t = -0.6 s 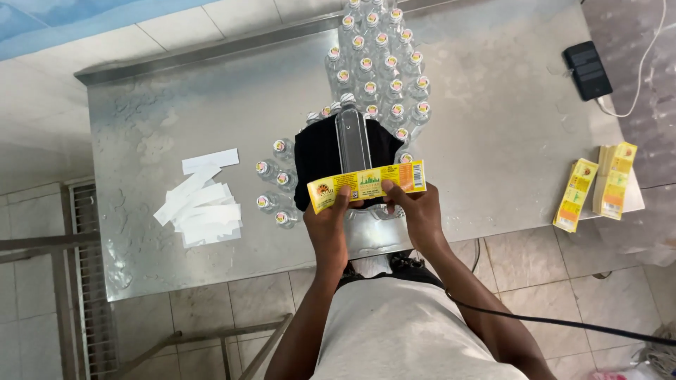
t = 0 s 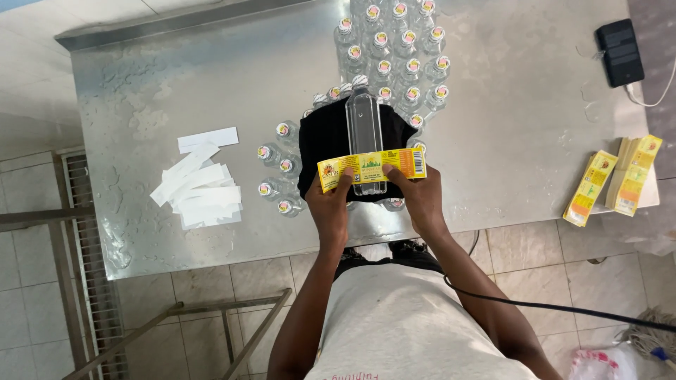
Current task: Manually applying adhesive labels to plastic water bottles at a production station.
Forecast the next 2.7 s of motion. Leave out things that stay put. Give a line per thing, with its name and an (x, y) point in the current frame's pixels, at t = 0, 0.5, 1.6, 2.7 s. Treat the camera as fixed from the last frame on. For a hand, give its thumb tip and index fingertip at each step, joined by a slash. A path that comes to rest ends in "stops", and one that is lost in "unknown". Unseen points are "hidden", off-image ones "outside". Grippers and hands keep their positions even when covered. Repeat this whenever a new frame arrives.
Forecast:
clear plastic bottle: (365, 137) (365, 137) (351, 161) (522, 139)
yellow adhesive label: (372, 168) (370, 169) (403, 165) (456, 151)
left hand: (353, 169)/(346, 167) (356, 168)/(348, 161) (341, 141)/(306, 126) (472, 195)/(471, 169)
right hand: (382, 167)/(393, 162) (381, 170)/(398, 160) (399, 196)/(437, 154) (505, 159)/(531, 124)

